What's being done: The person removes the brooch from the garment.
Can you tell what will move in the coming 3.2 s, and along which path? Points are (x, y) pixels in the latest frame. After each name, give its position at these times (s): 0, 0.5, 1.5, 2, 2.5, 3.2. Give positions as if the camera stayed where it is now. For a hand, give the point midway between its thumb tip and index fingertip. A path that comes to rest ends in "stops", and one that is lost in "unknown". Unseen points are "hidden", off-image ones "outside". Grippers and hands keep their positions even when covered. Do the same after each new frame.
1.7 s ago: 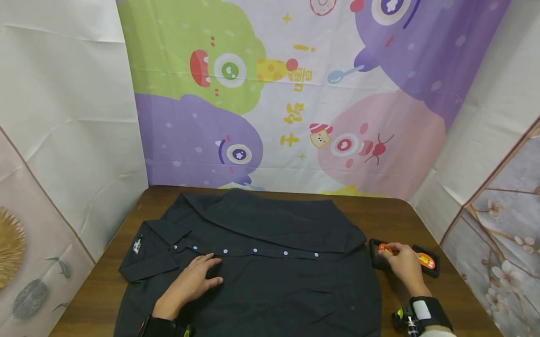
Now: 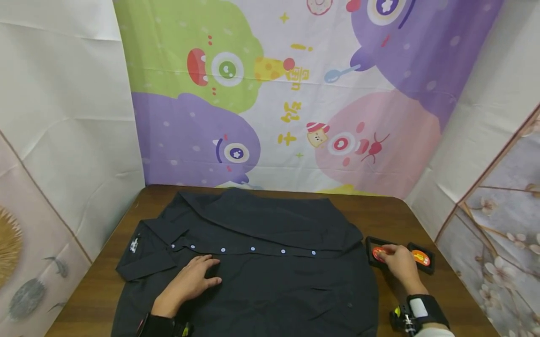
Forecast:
right hand: (373, 247) (370, 245) (360, 238) (358, 235) (355, 233) (349, 230)

